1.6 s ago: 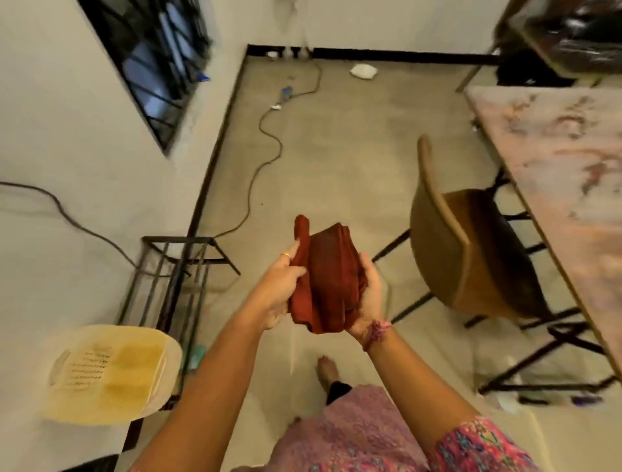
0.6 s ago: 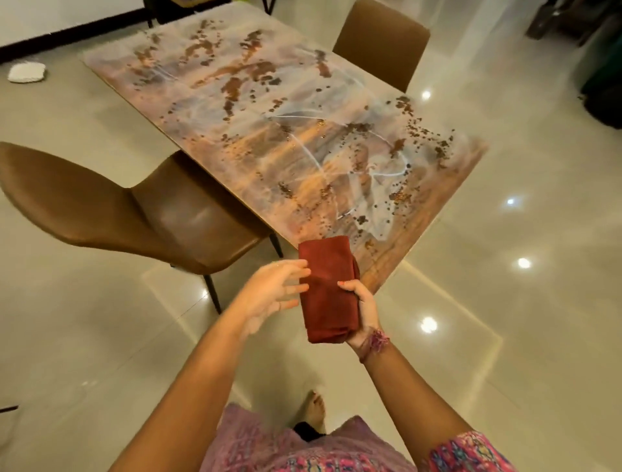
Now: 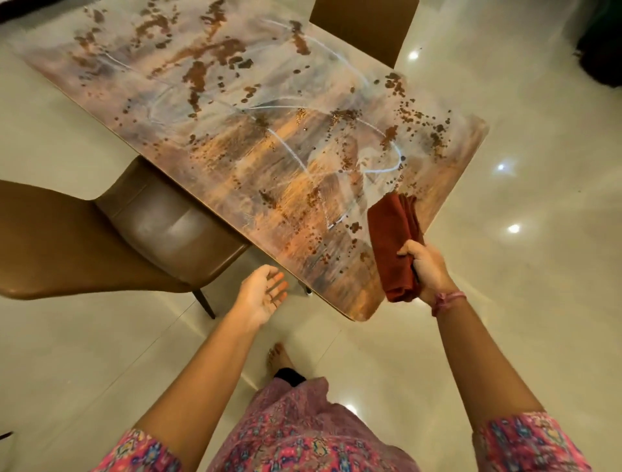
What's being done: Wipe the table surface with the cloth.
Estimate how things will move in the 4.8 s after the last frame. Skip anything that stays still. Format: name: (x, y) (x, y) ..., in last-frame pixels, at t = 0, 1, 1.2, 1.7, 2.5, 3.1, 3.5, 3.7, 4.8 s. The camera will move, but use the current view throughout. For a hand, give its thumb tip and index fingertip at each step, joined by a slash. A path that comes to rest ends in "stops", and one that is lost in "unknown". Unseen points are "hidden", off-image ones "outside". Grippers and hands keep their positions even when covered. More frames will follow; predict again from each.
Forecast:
folded red cloth: (397, 246) (393, 224) (339, 270) (383, 225) (284, 225) (334, 185) (354, 213) (361, 188) (435, 179)
left hand: (277, 272)/(281, 271) (273, 255)/(286, 263) (273, 255)/(291, 259) (273, 255)/(288, 262) (252, 258)/(290, 264) (250, 256)/(256, 257) (224, 237)/(225, 233) (258, 223)/(262, 218) (348, 230)/(352, 225)
right hand: (399, 253)/(393, 240) (388, 243)/(377, 209) (346, 295)/(318, 259) (377, 243)/(367, 209) (286, 237)/(260, 211) (332, 203)/(317, 172) (365, 236)/(331, 208) (357, 208)/(342, 175) (447, 200)/(416, 178)

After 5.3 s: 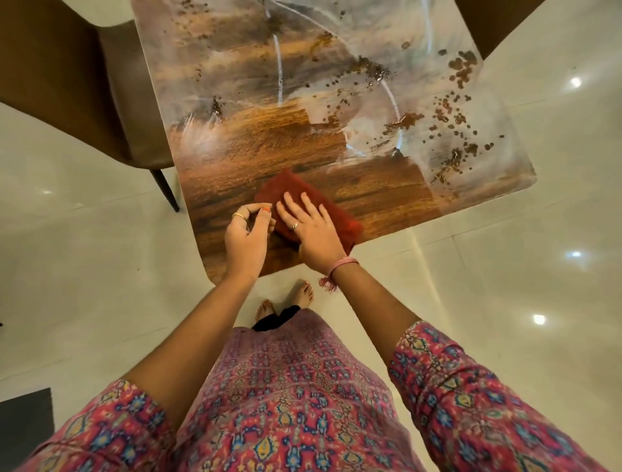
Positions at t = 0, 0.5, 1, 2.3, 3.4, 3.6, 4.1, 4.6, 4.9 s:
folded red cloth: (307, 214) (421, 132) (334, 148) (461, 162) (471, 205) (500, 133) (466, 157) (441, 164) (440, 83)
left hand: (263, 206)/(269, 205) (284, 193)/(292, 192) (294, 168)/(298, 165) (363, 191)/(371, 191) (400, 216)/(409, 210) (397, 217)/(398, 220) stops
right hand: (302, 234)/(281, 198) (407, 149)/(407, 110) (343, 162)/(309, 146) (466, 189)/(437, 152) (479, 222)/(450, 203) (504, 150)/(478, 121) (478, 170)/(443, 154) (454, 179)/(419, 168) (437, 106)/(415, 74)

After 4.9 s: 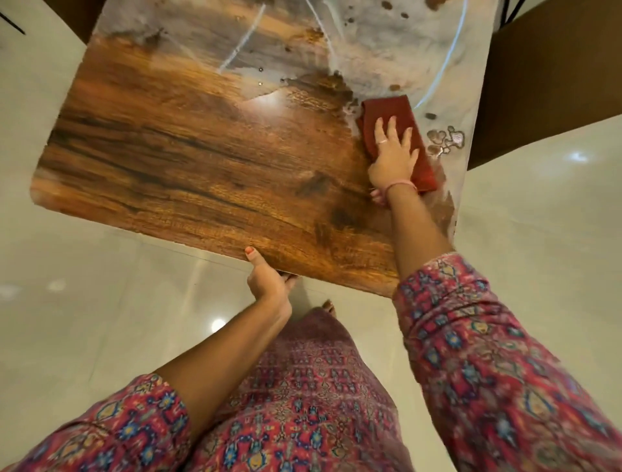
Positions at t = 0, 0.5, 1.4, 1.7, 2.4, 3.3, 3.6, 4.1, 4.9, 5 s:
folded red cloth: (397, 142) (438, 160) (468, 102) (446, 213) (333, 132) (269, 100) (213, 121) (242, 64) outside (135, 25)
left hand: (251, 247)/(271, 255) (273, 261)/(281, 265) (272, 263)/(280, 261) (271, 262)/(281, 261) (198, 243)/(222, 240) (75, 245)/(108, 231) (35, 206)/(35, 203) (38, 108)/(56, 123) (37, 96)/(66, 109) (36, 94)/(72, 112)
right hand: (381, 165)/(376, 119) (451, 185)/(412, 150) (482, 138)/(461, 97) (446, 241)/(440, 199) (324, 152)/(314, 110) (262, 116)/(252, 74) (223, 138)/(182, 110) (220, 73)/(240, 35) (145, 23)/outside (130, 48)/(110, 2)

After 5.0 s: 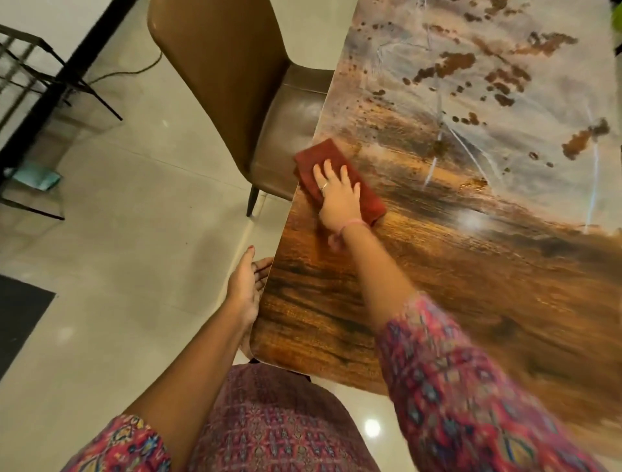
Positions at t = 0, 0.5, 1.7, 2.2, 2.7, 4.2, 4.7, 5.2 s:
folded red cloth: (337, 182) (326, 216) (320, 125) (397, 141) (455, 155) (464, 132) (470, 124) (394, 81)
left hand: (254, 247)/(278, 259) (255, 249)/(279, 260) (269, 134)/(275, 139) (309, 78)/(315, 79) (332, 56)/(341, 66) (364, 52)/(337, 63) (372, 45)/(351, 39) (372, 43)/(352, 41)
right hand: (329, 201)/(318, 163) (320, 231)/(305, 192) (302, 125)/(311, 103) (394, 159)/(406, 123) (436, 150)/(470, 139) (442, 135)/(471, 115) (455, 138)/(473, 105) (378, 88)/(388, 61)

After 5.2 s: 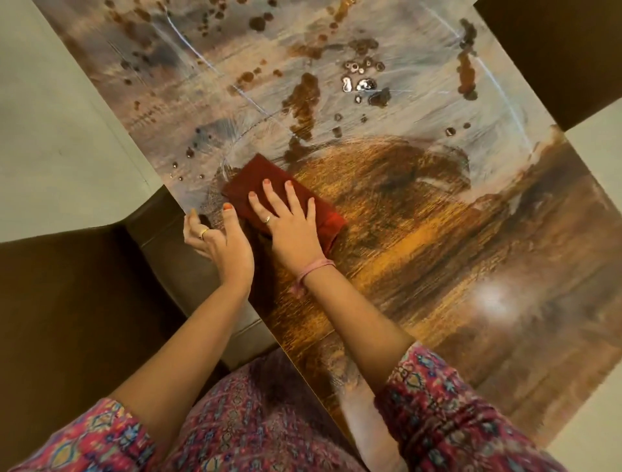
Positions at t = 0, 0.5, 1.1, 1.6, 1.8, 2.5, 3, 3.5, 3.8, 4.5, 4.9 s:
folded red cloth: (282, 204) (518, 223) (512, 208) (354, 161) (443, 145) (492, 174) (492, 164) (523, 128) (537, 123) (525, 91) (405, 159)
left hand: (227, 205)/(193, 208) (316, 231)/(293, 204) (363, 231)/(360, 210) (400, 245)/(390, 241) (406, 243)/(405, 231) (412, 255)/(403, 228) (411, 257)/(403, 227) stops
right hand: (274, 226)/(253, 190) (496, 239)/(517, 206) (504, 230)/(510, 186) (353, 183)/(322, 154) (446, 173)/(424, 133) (473, 183)/(469, 159) (461, 167)/(465, 149) (507, 122)/(509, 103) (521, 109)/(530, 96) (513, 76)/(520, 65) (386, 176)/(372, 156)

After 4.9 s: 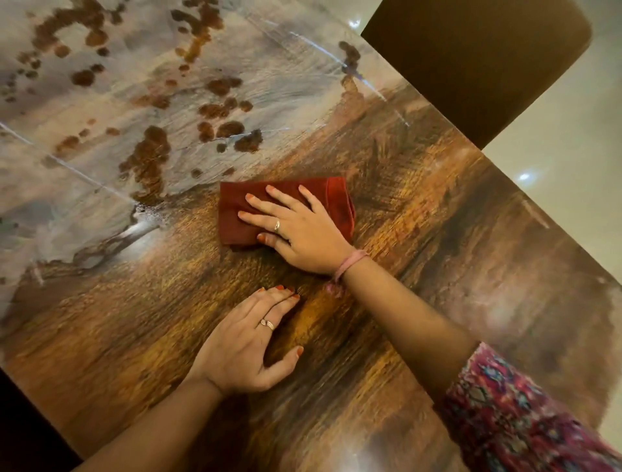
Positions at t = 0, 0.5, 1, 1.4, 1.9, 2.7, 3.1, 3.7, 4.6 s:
folded red cloth: (286, 211) (402, 87) (415, 220) (443, 126) (336, 114) (324, 165) (342, 131) (113, 304) outside
left hand: (302, 348)/(298, 297) (301, 349)/(299, 297) (301, 348)/(297, 299) (303, 352)/(300, 300) (302, 354)/(299, 301) (294, 346)/(294, 300) (283, 339)/(291, 304) outside outside
right hand: (263, 235)/(244, 213) (381, 80)/(390, 64) (382, 218)/(392, 192) (419, 110)/(430, 96) (304, 116)/(306, 88) (296, 171)/(293, 144) (313, 129)/(318, 107) (78, 334)/(60, 300) outside

